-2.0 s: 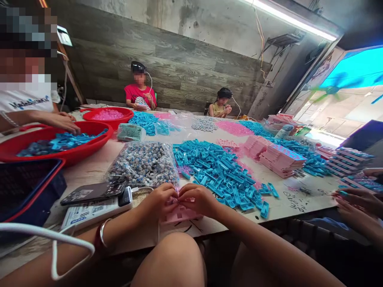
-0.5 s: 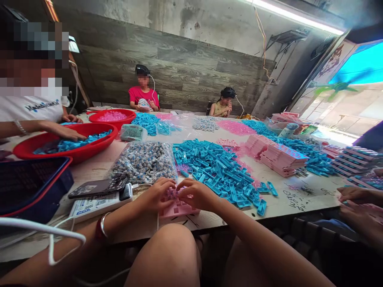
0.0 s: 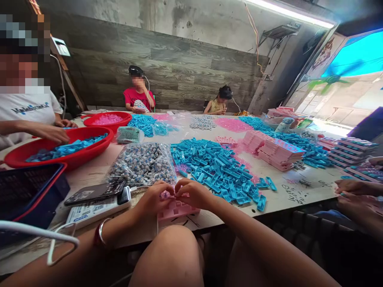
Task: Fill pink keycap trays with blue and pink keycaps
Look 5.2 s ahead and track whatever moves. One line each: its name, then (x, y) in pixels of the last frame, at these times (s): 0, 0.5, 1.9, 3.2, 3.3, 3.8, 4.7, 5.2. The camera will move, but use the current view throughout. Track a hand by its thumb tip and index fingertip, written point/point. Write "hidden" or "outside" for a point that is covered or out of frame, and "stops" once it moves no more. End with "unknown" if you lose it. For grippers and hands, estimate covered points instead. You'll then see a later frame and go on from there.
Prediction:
left hand: (173, 198)/(174, 195) (175, 199)/(175, 197) (151, 171)/(157, 171) (157, 174)/(159, 168) (155, 175)/(158, 170) (153, 174)/(158, 167) (149, 172)/(154, 169) (170, 186)/(173, 186)
right hand: (176, 199)/(175, 201) (177, 200)/(177, 205) (212, 167)/(209, 167) (213, 174)/(208, 173) (212, 172)/(207, 171) (205, 174)/(202, 171) (205, 170)/(201, 169) (200, 199)/(195, 201)

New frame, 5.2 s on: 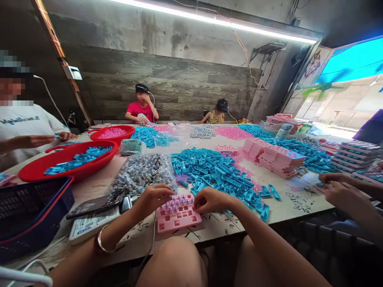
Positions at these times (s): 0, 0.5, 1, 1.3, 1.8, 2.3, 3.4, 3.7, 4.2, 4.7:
left hand: (171, 197)/(173, 196) (178, 208)/(183, 208) (180, 210)/(180, 214) (178, 208)/(179, 213) (180, 209)/(179, 212) (176, 211)/(179, 207) (176, 211)/(176, 205) (176, 212)/(176, 205) (176, 213)/(176, 206) (176, 210)/(176, 206)
right hand: (201, 210)/(196, 212) (197, 211)/(191, 211) (197, 208)/(192, 208) (196, 208)/(192, 209) (198, 207)/(191, 207) (188, 210)/(184, 209) (181, 212)/(176, 216) (178, 212)/(175, 217) (179, 212)/(177, 217) (181, 212)/(178, 212)

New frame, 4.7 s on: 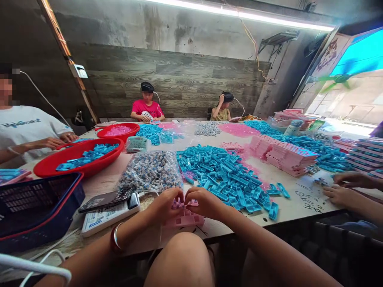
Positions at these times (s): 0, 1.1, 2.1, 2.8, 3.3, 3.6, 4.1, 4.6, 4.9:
pink keycap tray: (183, 214) (183, 218) (181, 217) (181, 217) (180, 215) (175, 213) (181, 211) stops
left hand: (182, 206)/(182, 202) (182, 209)/(183, 202) (185, 211)/(183, 204) (185, 209)/(183, 202) (185, 211)/(182, 197) (185, 210)/(181, 198) (184, 207)/(182, 199) (182, 207)/(183, 200) (181, 210)/(185, 191)
right hand: (187, 208)/(184, 208) (187, 209)/(184, 212) (183, 208)/(184, 217) (188, 208)/(187, 216) (185, 202)/(196, 210) (187, 203)/(198, 211) (188, 204)/(200, 211) (186, 201)/(198, 210) (187, 201)/(186, 191)

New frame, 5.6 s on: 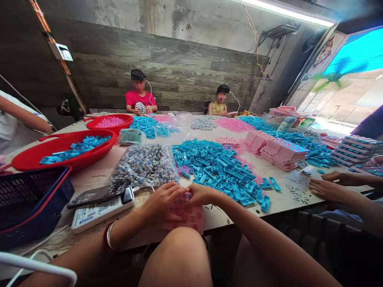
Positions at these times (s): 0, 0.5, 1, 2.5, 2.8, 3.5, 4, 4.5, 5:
pink keycap tray: (184, 214) (185, 212) (174, 204) (174, 204) (174, 204) (181, 202) stops
left hand: (185, 220)/(189, 191) (183, 216)/(188, 189) (170, 182)/(173, 178) (160, 177)/(160, 175) (159, 169)/(157, 169) (185, 202)/(187, 197) (189, 208)/(187, 201) (189, 208)/(188, 202) (186, 201)/(187, 193)
right hand: (185, 211)/(187, 206) (184, 210)/(180, 203) (191, 175)/(183, 169) (191, 206)/(183, 207) (188, 202)/(181, 203) (194, 197)/(188, 194) (191, 200)/(189, 200) (193, 199)/(189, 201) (190, 197)/(186, 195)

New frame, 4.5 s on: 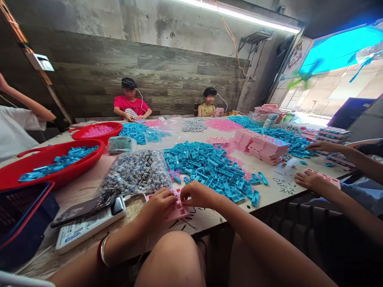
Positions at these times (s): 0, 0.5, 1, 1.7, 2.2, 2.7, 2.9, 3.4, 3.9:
left hand: (182, 212)/(181, 205) (178, 205)/(179, 197) (177, 200)/(175, 196) (178, 199)/(176, 198) (176, 203)/(177, 195) (178, 200)/(177, 194) (177, 199)/(176, 191) (178, 200)/(176, 196) (176, 204)/(176, 189)
right hand: (185, 203)/(181, 204) (182, 200)/(178, 199) (175, 203)/(173, 201) (176, 203)/(175, 206) (177, 200)/(175, 207) (177, 201)/(176, 205) (177, 202)/(175, 205) (178, 202)/(178, 202) (178, 200)/(176, 201)

